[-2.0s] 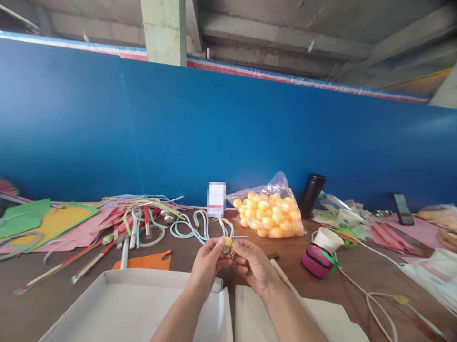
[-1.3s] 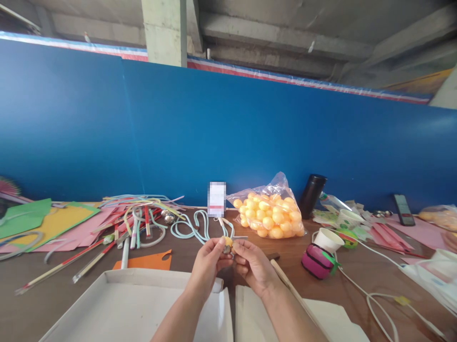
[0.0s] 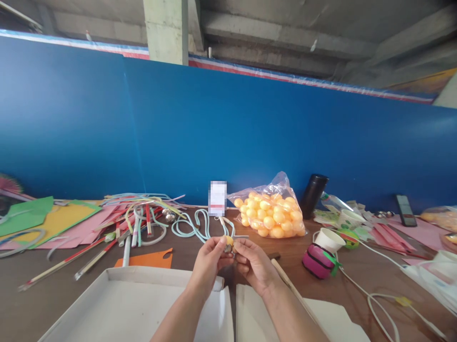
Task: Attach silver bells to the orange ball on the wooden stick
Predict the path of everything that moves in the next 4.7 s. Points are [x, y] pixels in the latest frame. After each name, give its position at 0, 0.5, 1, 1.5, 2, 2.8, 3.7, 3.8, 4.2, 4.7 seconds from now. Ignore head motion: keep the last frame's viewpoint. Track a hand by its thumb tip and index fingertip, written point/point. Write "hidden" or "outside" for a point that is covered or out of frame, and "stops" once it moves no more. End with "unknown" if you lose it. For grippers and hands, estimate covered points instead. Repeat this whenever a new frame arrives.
orange ball with silver studs: [229, 244] [229, 245] [230, 246] [230, 246] [225, 242] [221, 240] [218, 234] stops
wooden-handled hammer: [289, 282] [289, 282] [289, 282] [289, 282] [291, 280] [293, 276] [247, 254] stops
left hand: [226, 238]/[228, 243] [226, 239]/[229, 243] [228, 241]/[230, 245] [229, 241]/[230, 245] [223, 237]/[226, 241] [217, 235]/[220, 235] [215, 236]/[215, 228] stops
right hand: [236, 243]/[236, 246] [236, 244]/[237, 248] [235, 245]/[237, 251] [235, 244]/[239, 250] [251, 233]/[250, 240] [301, 285]/[298, 293] [252, 275]/[246, 252] [250, 279]/[245, 253] [252, 280]/[244, 252] [253, 277]/[246, 252]

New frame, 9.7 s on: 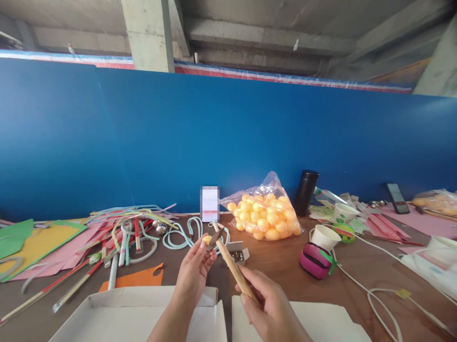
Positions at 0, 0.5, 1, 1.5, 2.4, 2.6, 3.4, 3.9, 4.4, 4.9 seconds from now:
wooden-handled hammer: [234, 270] [233, 267] [233, 270] [233, 273] [232, 274] [238, 272] [228, 281] [261, 276] [284, 297] [281, 286]
right hand: [245, 291]/[236, 264] [244, 292]/[236, 264] [246, 288]/[239, 263] [244, 293]/[235, 264] [245, 288]/[238, 262] [247, 286]/[242, 260] [241, 293]/[233, 266] [269, 276]/[264, 253] [302, 308]/[288, 280] [248, 264]/[242, 260]

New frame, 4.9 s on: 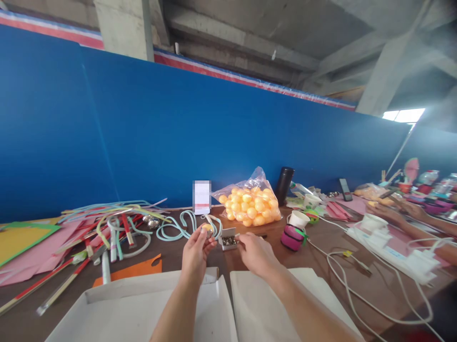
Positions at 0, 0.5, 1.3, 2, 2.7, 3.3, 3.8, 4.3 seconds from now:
orange ball with silver studs: [207, 230] [207, 228] [206, 229] [209, 231] [213, 231] [216, 233] stops
left hand: [206, 229]/[206, 225] [208, 229]/[207, 224] [202, 231]/[204, 229] [205, 232]/[208, 227] [209, 232]/[212, 229] [212, 232]/[216, 230] [213, 232]/[218, 231] [214, 232]/[218, 233]
right hand: [243, 244]/[236, 242] [227, 237]/[225, 239] [229, 230]/[229, 234] [228, 226]/[227, 232] [227, 228]/[224, 236] [227, 231]/[224, 231] stops

